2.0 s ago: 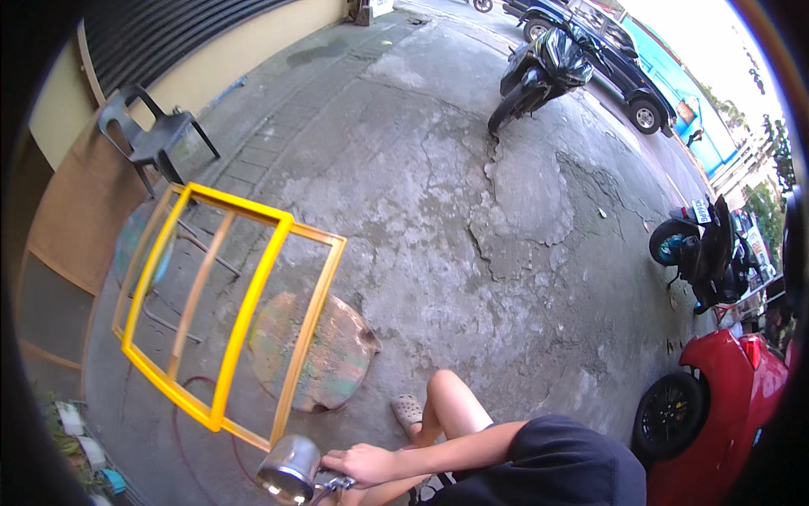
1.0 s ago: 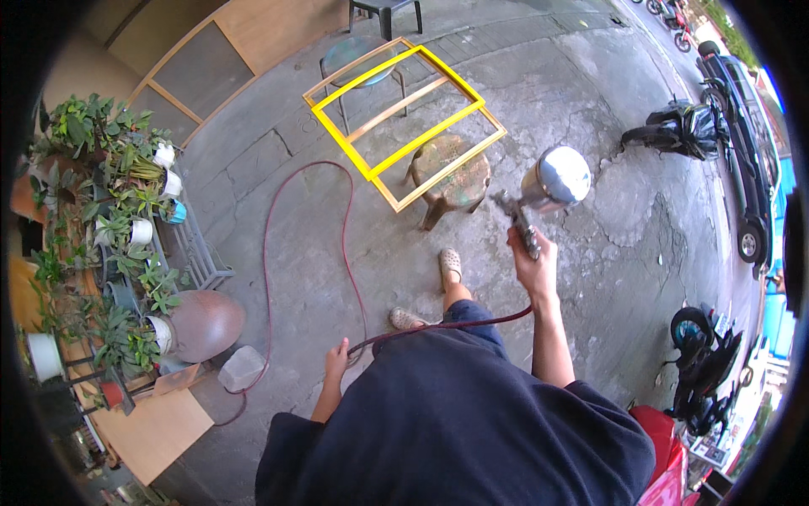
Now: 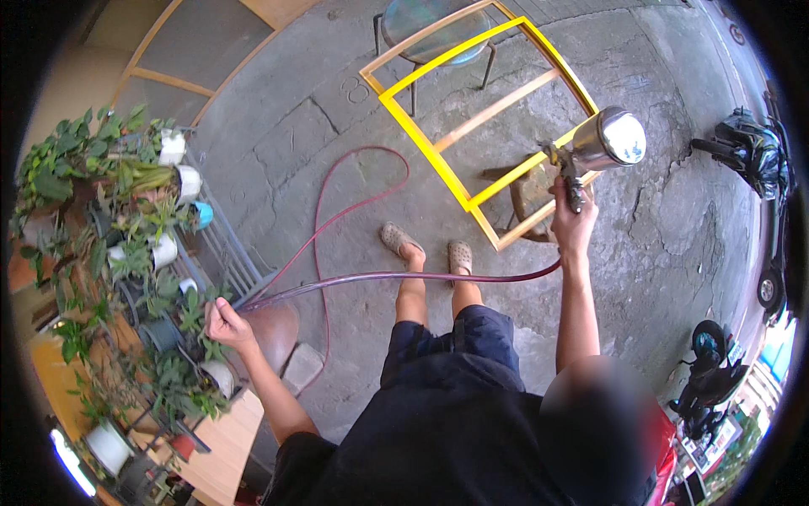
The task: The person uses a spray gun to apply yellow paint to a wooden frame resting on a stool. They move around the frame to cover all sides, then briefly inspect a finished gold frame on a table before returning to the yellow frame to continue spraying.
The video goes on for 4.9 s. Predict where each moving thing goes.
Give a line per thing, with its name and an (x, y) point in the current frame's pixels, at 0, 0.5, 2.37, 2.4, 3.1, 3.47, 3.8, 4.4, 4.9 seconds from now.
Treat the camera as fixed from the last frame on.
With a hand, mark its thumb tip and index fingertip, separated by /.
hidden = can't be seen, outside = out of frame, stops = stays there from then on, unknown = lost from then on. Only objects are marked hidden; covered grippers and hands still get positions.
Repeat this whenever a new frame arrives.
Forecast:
metal paint spray gun: (589, 152) (577, 78) (429, 119) (428, 118) (523, 52) (548, 42) (553, 46) (558, 49) (517, 65)
red air hose: (316, 286) (330, 170) (280, 195) (281, 193) (373, 115) (395, 95) (391, 95) (390, 91) (355, 121)
left hand: (218, 299)/(226, 311) (233, 149)/(228, 168) (155, 126)/(160, 151) (155, 123)/(160, 150) (264, 40)/(251, 69) (297, 23)/(280, 50) (285, 23)/(273, 49) (294, 30)/(277, 55) (232, 58)/(226, 85)
right hand: (557, 184)/(558, 189) (551, 93)/(554, 97) (414, 139)/(419, 141) (410, 142)/(416, 143) (507, 61)/(509, 71) (536, 43)/(536, 51) (537, 47)/(536, 55) (551, 40)/(549, 46) (496, 74)/(495, 82)

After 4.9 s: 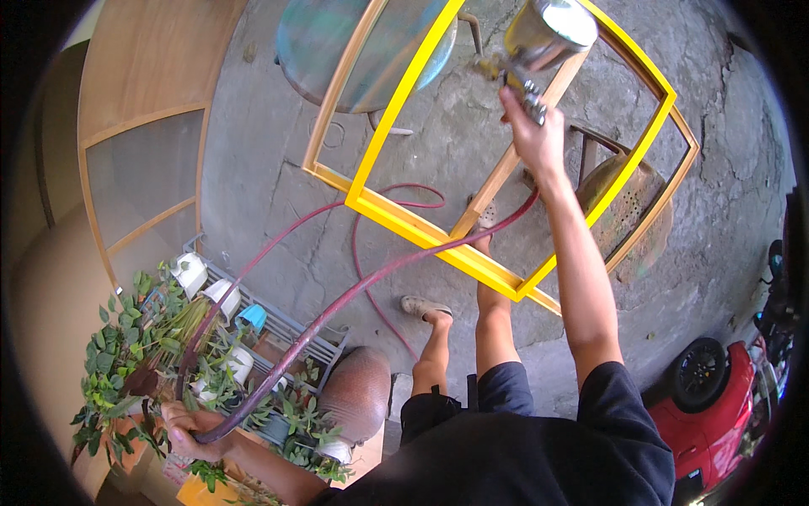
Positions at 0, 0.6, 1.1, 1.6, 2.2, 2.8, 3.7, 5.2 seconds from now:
metal paint spray gun: (531, 58) (448, 186) (455, 129) outside (541, 30) (420, 250) (480, 419) (370, 394)
red air hose: (331, 310) (322, 380) (324, 370) (350, 284) (326, 297) (287, 334) (228, 264) (282, 239)
left hand: (176, 426)/(196, 430) (197, 454)/(217, 456) (195, 453)/(214, 452) (189, 419)/(209, 424) (171, 410)/(195, 417) (234, 369)/(218, 361) (145, 254)/(151, 249) (247, 211)/(252, 203)
right hand: (502, 94)/(505, 103) (430, 236)/(443, 236) (441, 187)/(450, 181) (526, 4)/(532, 21) (513, 67)/(519, 80) (407, 304)/(416, 290) (385, 426)/(415, 400) (334, 404)/(359, 366)

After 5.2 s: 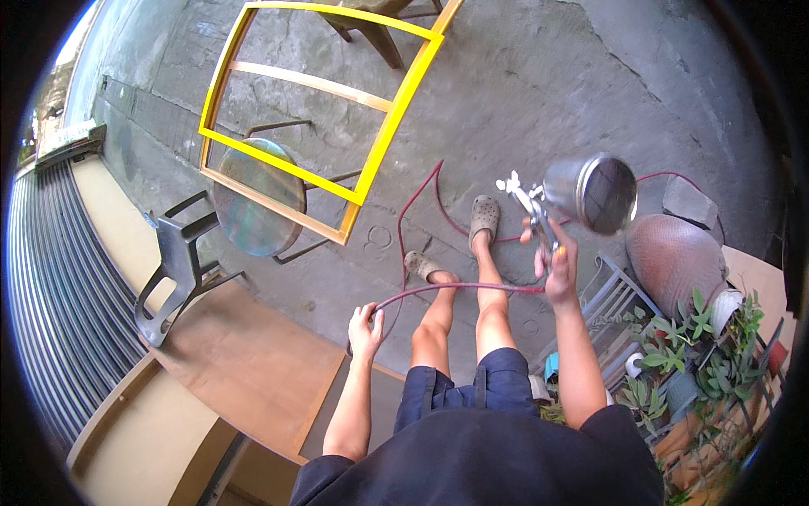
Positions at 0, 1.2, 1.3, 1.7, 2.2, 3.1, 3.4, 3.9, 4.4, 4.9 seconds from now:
metal paint spray gun: (566, 199) (506, 91) (494, 108) (453, 173) (410, 241) (504, 53) (508, 60) (502, 63) (497, 87) (458, 154)
red air hose: (423, 288) (425, 246) (419, 256) (395, 289) (387, 308) (445, 205) (434, 206) (438, 211) (418, 236) (394, 280)
left hand: (380, 312)/(376, 306) (380, 287)/(376, 279) (371, 295)/(368, 288) (349, 319)/(347, 314) (345, 324)/(345, 321) (395, 262)/(391, 249) (378, 267)/(375, 254) (381, 273)/(380, 260) (363, 294)/(360, 282) (346, 322)/(345, 314)
right hand: (564, 255)/(534, 213) (490, 120)/(498, 129) (478, 141)/(487, 147) (441, 210)/(454, 211) (415, 269)/(422, 258) (500, 62)/(506, 75) (500, 74)/(502, 81) (495, 71)/(500, 79) (484, 106)/(488, 117) (446, 186)/(456, 191)

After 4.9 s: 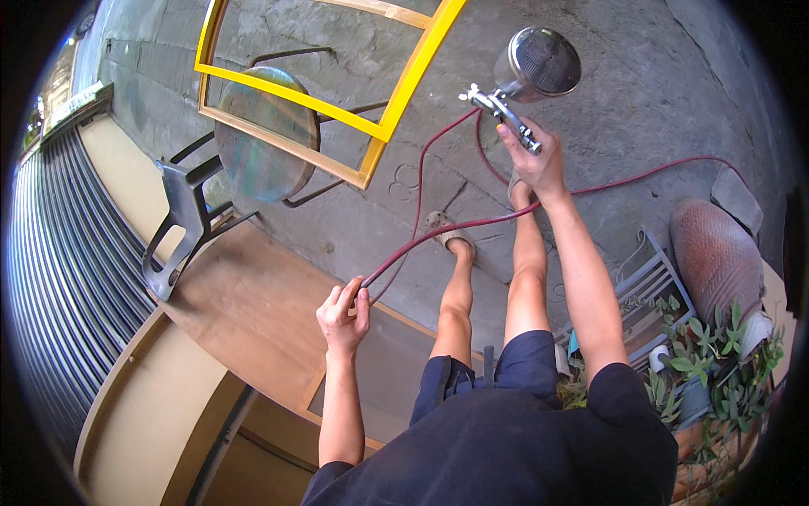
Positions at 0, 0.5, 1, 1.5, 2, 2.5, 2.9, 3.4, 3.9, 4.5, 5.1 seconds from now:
metal paint spray gun: (518, 89) (468, 154) (495, 81) outside (567, 26) (496, 118) (453, 180) (548, 2) (650, 5) outside (449, 113)
red air hose: (423, 238) (404, 265) (433, 240) (493, 150) (445, 217) (411, 268) (403, 291) (461, 212) (473, 197) (425, 239) (402, 277)
left hand: (362, 287)/(361, 278) (348, 299)/(347, 293) (367, 283)/(366, 276) (422, 243)/(422, 224) (371, 287)/(369, 274) (353, 316)/(351, 309) (347, 322)/(345, 316) (388, 288)/(385, 274) (396, 260)/(387, 247) (373, 279)/(366, 270) (340, 290)/(335, 290)
right hand: (500, 127)/(511, 135) (456, 195)/(469, 190) (492, 129)/(496, 127) outside (541, 57)/(547, 75) (475, 165)/(487, 166) (448, 227)/(455, 220) (533, 42)/(542, 54) (622, 39)/(610, 52) (593, 42)/(600, 71) (448, 200)/(465, 189)

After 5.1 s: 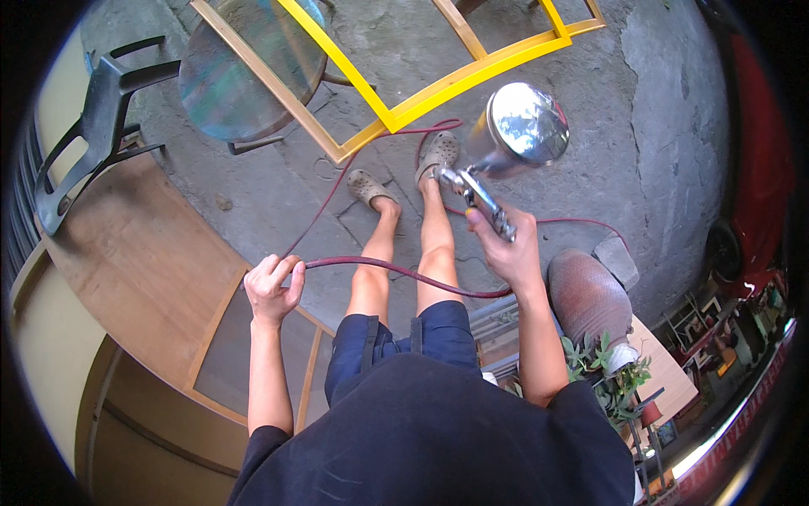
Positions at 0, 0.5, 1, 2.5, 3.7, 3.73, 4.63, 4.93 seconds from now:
metal paint spray gun: (498, 152) (594, 77) (641, 83) (661, 106) (516, 128) (509, 133) (647, 128) (657, 189)
red air hose: (373, 262) (439, 216) (457, 200) (460, 198) (376, 262) (375, 265) (436, 200) (415, 247)
left hand: (300, 262)/(297, 262) (347, 248)/(346, 240) (364, 243)/(365, 231) (359, 251)/(361, 242) (291, 276)/(289, 278) (290, 277)/(288, 278) (349, 258)/(341, 253) (325, 271)/(315, 278)
right hand: (472, 214)/(479, 209) (568, 105)/(567, 127) (609, 98)/(603, 115) (629, 109)/(616, 119) (486, 174)/(493, 182) (480, 182)/(487, 188) (615, 130)/(599, 135) (625, 203)/(606, 194)

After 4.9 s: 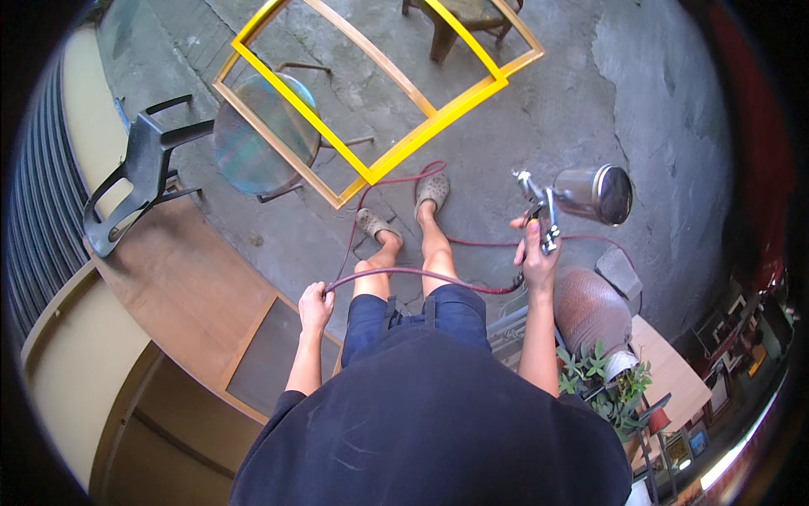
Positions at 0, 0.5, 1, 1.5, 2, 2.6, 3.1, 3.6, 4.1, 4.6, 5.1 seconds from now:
metal paint spray gun: (569, 200) (563, 190) (443, 245) (368, 74) outside outside outside (290, 4) outside outside outside
red air hose: (398, 269) (371, 258) (321, 253) (316, 246) (317, 194) (315, 152) (282, 171) (281, 170) (298, 137) (316, 108) (311, 128)
left hand: (330, 289)/(322, 294) (299, 277)/(289, 283) (254, 261)/(254, 266) (240, 252)/(242, 265) (246, 240)/(250, 248) (247, 212)/(248, 226) (218, 233)/(222, 248) (215, 230)/(219, 247) (230, 194)/(232, 213) (243, 169)/(243, 190) (228, 179)/(228, 200)
right hand: (533, 218)/(522, 213) (491, 234)/(490, 209) (354, 260)/(370, 230) (310, 157)/(334, 146) (355, 1)/(365, 15) outside (294, 30)/(304, 38) (279, 36)/(289, 39) outside outside outside

